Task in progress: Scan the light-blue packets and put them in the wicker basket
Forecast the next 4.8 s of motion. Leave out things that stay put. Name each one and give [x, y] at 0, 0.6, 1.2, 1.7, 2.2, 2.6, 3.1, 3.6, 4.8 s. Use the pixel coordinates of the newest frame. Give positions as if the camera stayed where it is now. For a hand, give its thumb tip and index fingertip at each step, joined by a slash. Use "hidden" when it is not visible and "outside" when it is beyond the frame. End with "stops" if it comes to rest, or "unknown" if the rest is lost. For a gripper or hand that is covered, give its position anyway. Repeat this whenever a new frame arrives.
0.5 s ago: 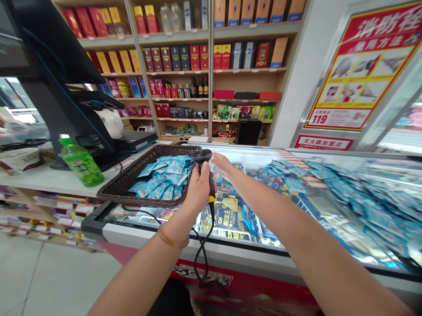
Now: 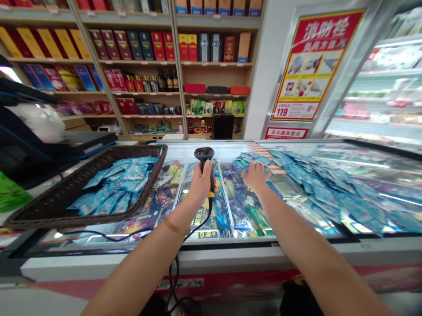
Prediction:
black handheld barcode scanner: [206, 163] [213, 172] [229, 177] [231, 178] [233, 179] [208, 167] [110, 166] [186, 157] [217, 172]
light-blue packet: [241, 165] [235, 176] [235, 159] [238, 156] [239, 156] [229, 164] hidden hidden hidden
left hand: [210, 159]/[209, 169] [219, 170]/[215, 177] [234, 179]/[229, 185] [236, 181]/[231, 188] [236, 183]/[233, 191] [212, 162]/[212, 172] [99, 153]/[112, 163] [187, 148]/[191, 160] [221, 166]/[220, 174]
right hand: [244, 171]/[249, 163] [233, 179]/[237, 174] [238, 161]/[242, 162] [240, 160]/[242, 159] [240, 159]/[242, 157] [232, 162]/[235, 162] [146, 152]/[152, 150] [227, 161]/[223, 158] [226, 177]/[228, 180]

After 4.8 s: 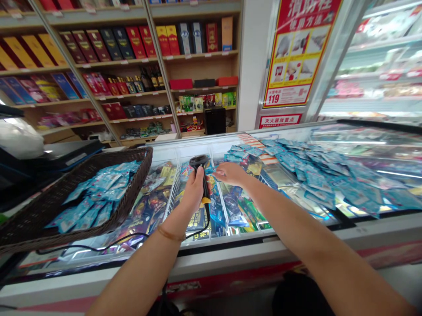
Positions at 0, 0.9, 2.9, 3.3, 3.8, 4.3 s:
black handheld barcode scanner: [201, 170] [214, 172] [107, 175] [147, 167] [199, 174] [200, 174]
light-blue packet: [212, 171] [229, 155] hidden hidden hidden hidden
left hand: [204, 164]/[205, 172] [218, 170]/[217, 179] [101, 161]/[115, 175] [145, 157]/[154, 168] [204, 168]/[205, 178] [205, 170]/[205, 181]
right hand: [215, 174]/[218, 177] [227, 158]/[231, 152] [135, 151]/[137, 150] [188, 162]/[184, 159] [223, 167]/[227, 162] [223, 166]/[229, 163]

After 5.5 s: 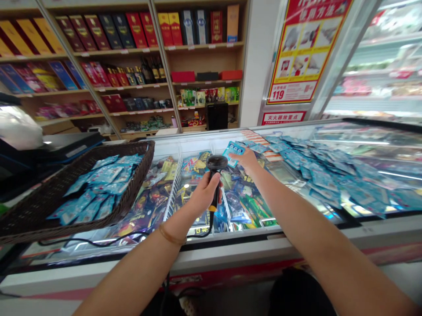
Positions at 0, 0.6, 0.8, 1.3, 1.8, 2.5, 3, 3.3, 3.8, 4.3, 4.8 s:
black handheld barcode scanner: [216, 172] [224, 173] [224, 173] [225, 173] [207, 167] [99, 168] [173, 156] [196, 166] [202, 168] [206, 168] [218, 170]
light-blue packet: hidden hidden hidden hidden hidden hidden hidden [240, 151] [235, 160] [232, 153] [229, 145]
left hand: [222, 172]/[219, 180] [229, 178]/[226, 186] [229, 178]/[226, 187] [230, 179]/[225, 185] [213, 165]/[211, 175] [92, 154]/[109, 166] [176, 146]/[181, 158] [200, 157]/[201, 169] [207, 163]/[206, 173] [213, 165]/[211, 176] [223, 171]/[220, 180]

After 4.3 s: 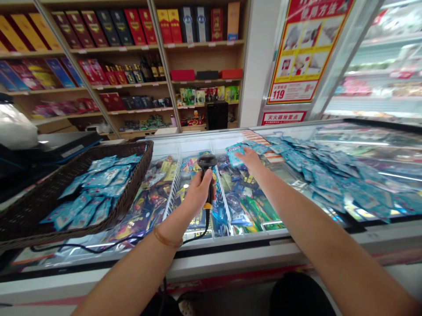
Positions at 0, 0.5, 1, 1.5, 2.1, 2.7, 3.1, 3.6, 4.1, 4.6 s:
black handheld barcode scanner: [207, 170] [219, 172] [223, 174] [199, 165] [78, 174] [177, 158] [190, 168] [196, 170] [212, 174] [221, 176]
light-blue packet: [233, 154] [231, 146] [229, 146] [217, 160] hidden hidden hidden hidden hidden hidden
light-blue packet: hidden hidden hidden hidden hidden hidden [242, 148] [235, 156] [231, 155] [229, 148]
left hand: [214, 167]/[212, 178] [225, 175]/[221, 182] [228, 178]/[224, 185] [207, 161]/[205, 170] [67, 155]/[87, 170] [179, 149]/[184, 161] [196, 164]/[197, 173] [203, 166]/[201, 175] [219, 175]/[215, 182] [229, 182]/[223, 187]

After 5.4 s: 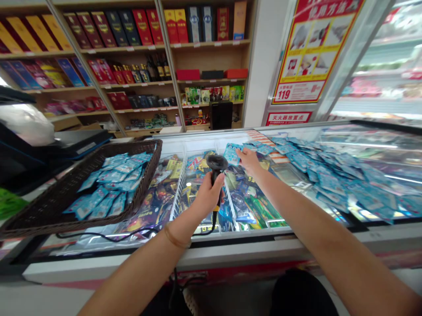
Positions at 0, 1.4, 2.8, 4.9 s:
black handheld barcode scanner: [217, 172] [209, 157] [219, 168] [175, 156]
left hand: [225, 172]/[220, 179] [214, 152]/[213, 162] [227, 166]/[223, 176] [183, 150]/[183, 162]
right hand: [232, 148]/[239, 155] [240, 154]/[239, 148] [239, 153]/[240, 152] unknown

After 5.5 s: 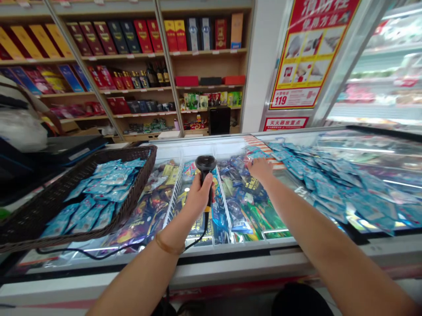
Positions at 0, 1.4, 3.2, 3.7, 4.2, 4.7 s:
black handheld barcode scanner: [206, 172] [227, 182] [91, 176] [191, 168] [205, 177] [211, 181]
light-blue packet: [255, 157] [234, 155] hidden hidden hidden hidden
light-blue packet: hidden [251, 151] hidden hidden [237, 155] [231, 166]
left hand: [213, 173]/[210, 181] [233, 188]/[228, 194] [82, 158]/[101, 172] [194, 164]/[198, 173] [210, 178]/[209, 186] [217, 183]/[215, 189]
right hand: [247, 163]/[251, 164] [235, 154]/[237, 156] [150, 154]/[153, 153] [240, 158]/[241, 152] [238, 160]/[242, 161] [226, 170]/[235, 165]

